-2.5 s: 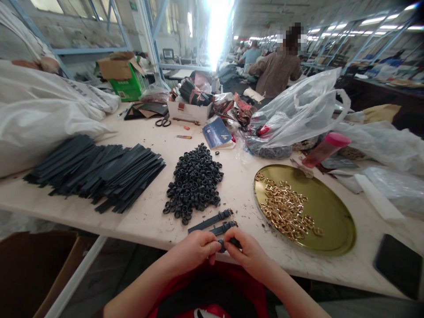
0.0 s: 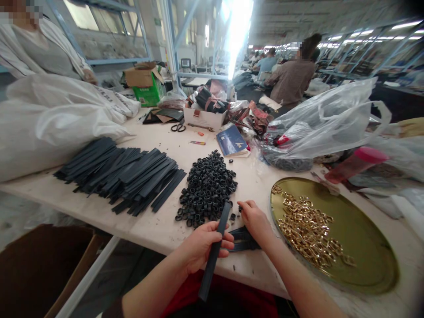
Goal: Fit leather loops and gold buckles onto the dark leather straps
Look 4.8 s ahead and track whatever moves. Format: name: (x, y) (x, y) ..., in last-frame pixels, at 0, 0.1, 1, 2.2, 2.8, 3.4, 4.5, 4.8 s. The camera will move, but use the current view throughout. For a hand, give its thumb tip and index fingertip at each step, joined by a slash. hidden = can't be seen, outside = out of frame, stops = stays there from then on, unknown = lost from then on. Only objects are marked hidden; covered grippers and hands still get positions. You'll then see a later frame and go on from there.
dark leather strap: (215, 250) (217, 251) (202, 213) (237, 234) (237, 225) (232, 231) (239, 240) (239, 241)
small dark leather loop: (240, 208) (242, 208) (244, 223) hidden hidden hidden hidden hidden
gold buckle: hidden hidden hidden hidden (252, 232) (252, 221) (239, 240) (237, 239)
left hand: (227, 238)/(228, 230) (228, 237)/(229, 230) (222, 215)/(216, 212) (235, 235)/(236, 243) (249, 231)/(247, 231) (236, 231)/(235, 241) (241, 244)/(241, 256) (242, 247)/(239, 255)
right hand: (244, 210)/(236, 204) (246, 210)/(238, 205) (248, 222)/(245, 217) (290, 206)/(287, 209) (253, 237)/(248, 234) (255, 222)/(253, 219) (244, 236)/(241, 232) (244, 238)/(242, 242)

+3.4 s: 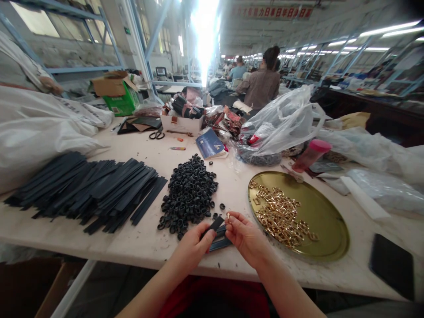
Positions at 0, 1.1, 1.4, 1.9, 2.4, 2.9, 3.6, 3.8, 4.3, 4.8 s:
dark leather strap: (211, 230) (217, 237) (217, 238) (216, 242) (218, 242) (215, 241) (212, 232) (208, 224) (209, 226) (212, 238)
small dark leather loop: (222, 207) (222, 207) (222, 207) (222, 207) (222, 207) (222, 207) (222, 207) (222, 206) (218, 219) (214, 234)
gold buckle: (228, 217) (217, 237) (216, 237) (214, 240) (216, 243) (213, 243) (206, 231) hidden hidden hidden
left hand: (214, 229)/(214, 239) (219, 240)/(220, 252) (220, 243)/(219, 252) (218, 244)/(215, 258) (218, 246)/(217, 261) (217, 245)/(214, 259) (213, 237)/(212, 231) (211, 228)/(211, 230) (212, 226)/(214, 233) (214, 240)/(218, 239)
right hand: (230, 218)/(229, 215) (221, 232)/(220, 230) (221, 235)/(221, 239) (221, 243)/(219, 243) (221, 238)/(221, 245) (217, 251)/(216, 240) (219, 226)/(215, 230) (223, 204)/(222, 205) (220, 216)/(223, 221) (217, 233)/(216, 231)

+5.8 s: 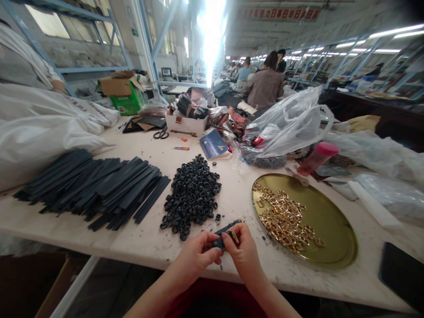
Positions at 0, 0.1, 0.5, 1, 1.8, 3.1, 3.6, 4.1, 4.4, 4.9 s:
dark leather strap: (217, 243) (217, 242) (217, 251) (221, 262) (215, 261) hidden (217, 259) stops
dark leather strap: hidden hidden hidden hidden hidden (193, 290) (194, 272) (208, 234) (209, 236) (214, 234)
small dark leather loop: (221, 241) (221, 241) (221, 252) (223, 261) hidden hidden hidden hidden hidden hidden
gold buckle: (234, 236) (233, 240) (233, 250) (237, 258) hidden hidden hidden hidden hidden hidden
left hand: (222, 251)/(223, 245) (222, 252)/(223, 244) (222, 261)/(223, 249) (221, 270)/(222, 267) (190, 218)/(190, 218) (212, 252)/(216, 256) (207, 246)/(212, 243) (210, 234)/(214, 238) (212, 235)/(215, 241) (216, 237)/(218, 246)
right hand: (223, 233)/(229, 235) (223, 237)/(225, 236) (224, 252)/(223, 254) (227, 256)/(225, 258) (226, 229)/(224, 227) (218, 230)/(217, 234) (219, 211)/(219, 214) (225, 218)/(220, 215) (223, 222)/(217, 221) (229, 219)/(221, 219)

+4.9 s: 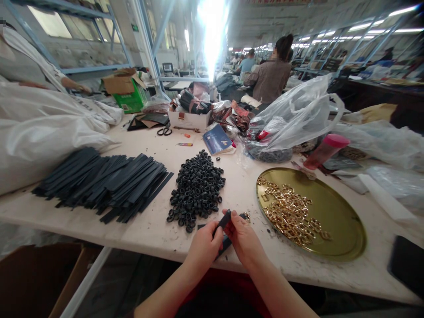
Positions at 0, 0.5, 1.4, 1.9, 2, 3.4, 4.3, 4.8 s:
dark leather strap: (219, 226) (225, 225) (215, 238) (214, 240) (213, 240) (214, 263) (215, 247) (214, 256)
gold buckle: hidden hidden (236, 227) (230, 235) (229, 236) (230, 240) (229, 241) (227, 234)
left hand: (221, 229)/(223, 237) (224, 221)/(225, 218) (238, 223)/(232, 224) (233, 232)/(228, 235) (231, 232)/(228, 235) (232, 227)/(228, 237) (230, 227)/(226, 235) (228, 222)/(225, 231)
right hand: (234, 211)/(226, 212) (230, 220)/(228, 224) (238, 224)/(240, 226) (226, 233)/(234, 238) (225, 232)/(233, 240) (229, 246)/(225, 258) (227, 245)/(230, 260) (231, 236)/(230, 242)

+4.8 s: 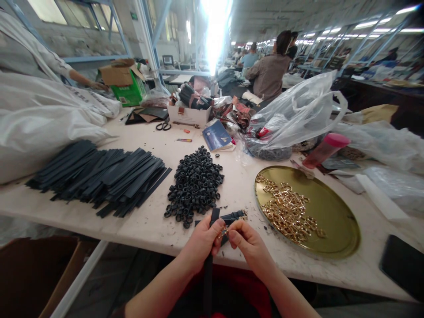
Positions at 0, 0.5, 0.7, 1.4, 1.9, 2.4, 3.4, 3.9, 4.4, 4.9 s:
dark leather strap: (210, 252) (212, 226) (211, 227) (219, 228) (219, 232) (222, 235) (225, 230) (211, 214) (211, 210) (217, 219)
small dark leather loop: hidden hidden hidden hidden hidden hidden hidden (219, 195) (220, 204) (228, 212)
left hand: (225, 219)/(222, 228) (223, 220)/(220, 226) (223, 222)/(220, 229) (224, 228)/(222, 230) (221, 226)/(221, 236) (224, 240)/(228, 247) (225, 235)/(220, 244) (215, 218)/(216, 214) (213, 212)/(214, 220) (218, 221)/(219, 231)
right hand: (227, 232)/(227, 238) (224, 236)/(225, 250) (223, 239)/(224, 252) (225, 234)/(227, 250) (227, 231)/(226, 224) (231, 226)/(230, 223) (225, 232)/(225, 234) (220, 196)/(219, 202) (222, 201)/(222, 207) (233, 210)/(232, 211)

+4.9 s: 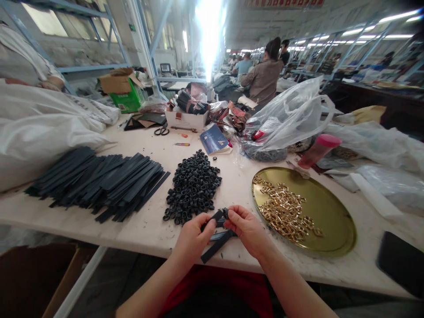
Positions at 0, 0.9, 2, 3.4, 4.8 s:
dark leather strap: (213, 220) (216, 223) (222, 235) (222, 235) (211, 223)
small dark leather loop: (225, 213) (222, 222) (224, 235) (226, 235) hidden
left hand: (215, 222)/(216, 232) (219, 222)/(215, 219) (224, 239)/(228, 233) (224, 241)/(218, 254) (163, 189)/(160, 185)
right hand: (229, 211)/(229, 212) (227, 217)/(222, 220) (227, 233)/(226, 235) (227, 232)/(226, 236) (230, 204)/(228, 203)

